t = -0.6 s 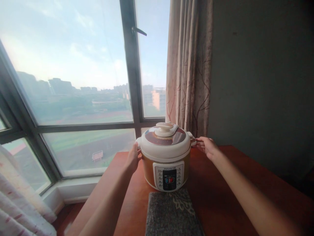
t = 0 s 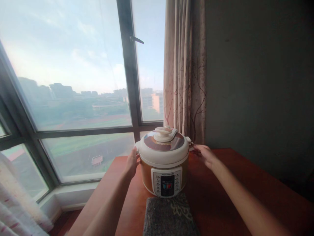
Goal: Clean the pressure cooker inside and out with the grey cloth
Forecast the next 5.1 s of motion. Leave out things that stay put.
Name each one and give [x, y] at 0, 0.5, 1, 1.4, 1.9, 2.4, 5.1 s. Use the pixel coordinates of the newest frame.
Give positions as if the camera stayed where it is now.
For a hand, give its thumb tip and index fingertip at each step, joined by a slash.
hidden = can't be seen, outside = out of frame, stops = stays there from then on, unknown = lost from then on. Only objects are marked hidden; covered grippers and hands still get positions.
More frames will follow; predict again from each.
white and gold pressure cooker: [164, 162] [164, 163] [160, 168] stops
grey patterned cloth: [169, 217] [169, 217] [169, 217] [170, 222] [187, 212] [207, 201] [157, 148]
left hand: [137, 146]/[141, 147] [136, 146]/[141, 146] [139, 168]/[141, 167] [144, 182]/[144, 178] [144, 182]/[143, 179] [140, 176]/[141, 174] unknown
right hand: [193, 147]/[193, 147] [191, 147]/[191, 147] [186, 183]/[183, 181] outside/[157, 227] unknown

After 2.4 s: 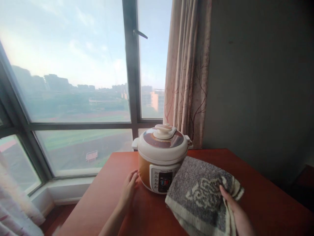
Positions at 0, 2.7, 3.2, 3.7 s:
grey patterned cloth: [204, 197] [157, 144] [173, 157] [181, 142]
right hand: [218, 183]/[205, 181] [146, 161]/[143, 144] [174, 172]/[167, 150] [185, 146]/[180, 140]

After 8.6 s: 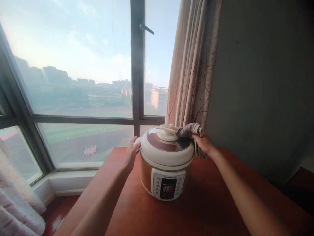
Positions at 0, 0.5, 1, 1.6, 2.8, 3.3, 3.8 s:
grey patterned cloth: [193, 135] [171, 121] [175, 124] [183, 129] [182, 126] [183, 136] [168, 164]
right hand: [190, 134]/[187, 134] [167, 122]/[168, 124] unknown

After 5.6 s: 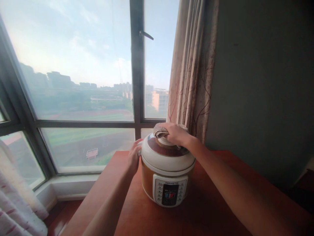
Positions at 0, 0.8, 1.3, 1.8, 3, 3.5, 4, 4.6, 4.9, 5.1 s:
grey patterned cloth: [163, 131] [146, 154] [150, 148] [153, 145] [161, 150] [155, 146] [149, 142] [164, 146] stops
left hand: [142, 147]/[143, 141] [140, 178]/[145, 157] unknown
right hand: [164, 135]/[157, 129] [139, 167]/[135, 143] [168, 133]/[164, 125] [172, 130]/[167, 126] [181, 134]/[176, 127] [183, 146]/[178, 138] [183, 146]/[178, 138] [183, 146]/[179, 138] stops

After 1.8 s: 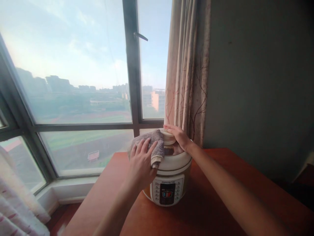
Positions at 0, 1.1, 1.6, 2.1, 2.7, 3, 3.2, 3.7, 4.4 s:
grey patterned cloth: [148, 146] [156, 151] [150, 147] [144, 143] [159, 147] [161, 147] [161, 145] [155, 142] [146, 134]
left hand: [156, 164]/[159, 143] [165, 166]/[163, 145] unknown
right hand: [167, 130]/[162, 127] [176, 134]/[171, 127] [179, 146]/[175, 138] stops

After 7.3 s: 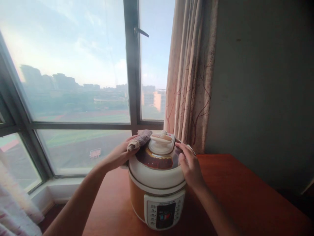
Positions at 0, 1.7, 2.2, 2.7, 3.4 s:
grey patterned cloth: [139, 141] [184, 136] [153, 128] [150, 131] [163, 149]
left hand: [140, 153]/[145, 140] [184, 137]/[182, 137] [153, 133]/[155, 135] [158, 125]/[157, 132] [161, 178]/[180, 160]
right hand: [181, 154]/[175, 144] [185, 158]/[177, 151] [186, 159]/[177, 152] [186, 158]/[177, 150] [186, 158]/[179, 151]

